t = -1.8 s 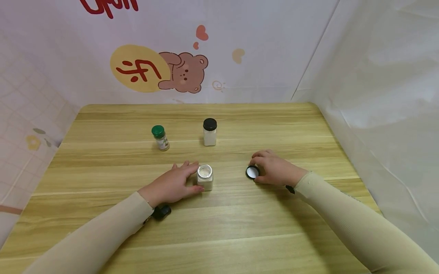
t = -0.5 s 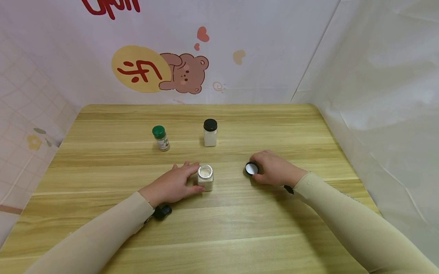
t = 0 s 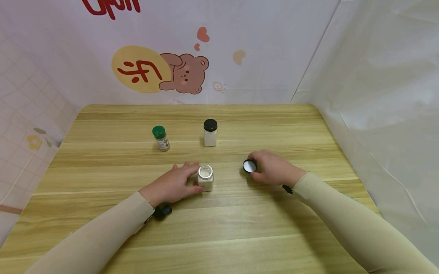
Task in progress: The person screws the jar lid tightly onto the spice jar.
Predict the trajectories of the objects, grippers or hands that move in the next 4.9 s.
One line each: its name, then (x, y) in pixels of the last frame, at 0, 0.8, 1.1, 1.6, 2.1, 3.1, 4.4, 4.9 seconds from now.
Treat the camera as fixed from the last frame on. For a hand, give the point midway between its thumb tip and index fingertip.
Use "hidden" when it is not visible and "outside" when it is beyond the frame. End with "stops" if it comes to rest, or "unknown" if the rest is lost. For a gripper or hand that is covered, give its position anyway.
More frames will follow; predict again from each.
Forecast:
black jar lid: (250, 166) (241, 164) (239, 164) (234, 165) (229, 167) (222, 170) stops
right hand: (251, 169) (243, 167) (240, 167) (235, 168) (230, 169) (222, 173) (220, 173) (218, 172)

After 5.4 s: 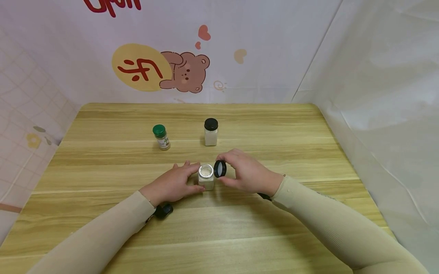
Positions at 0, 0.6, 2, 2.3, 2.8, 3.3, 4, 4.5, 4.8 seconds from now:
black jar lid: (220, 169) (219, 168) (211, 169) (209, 169) (208, 169) stops
right hand: (218, 171) (216, 171) (208, 173) (208, 173) (206, 173) stops

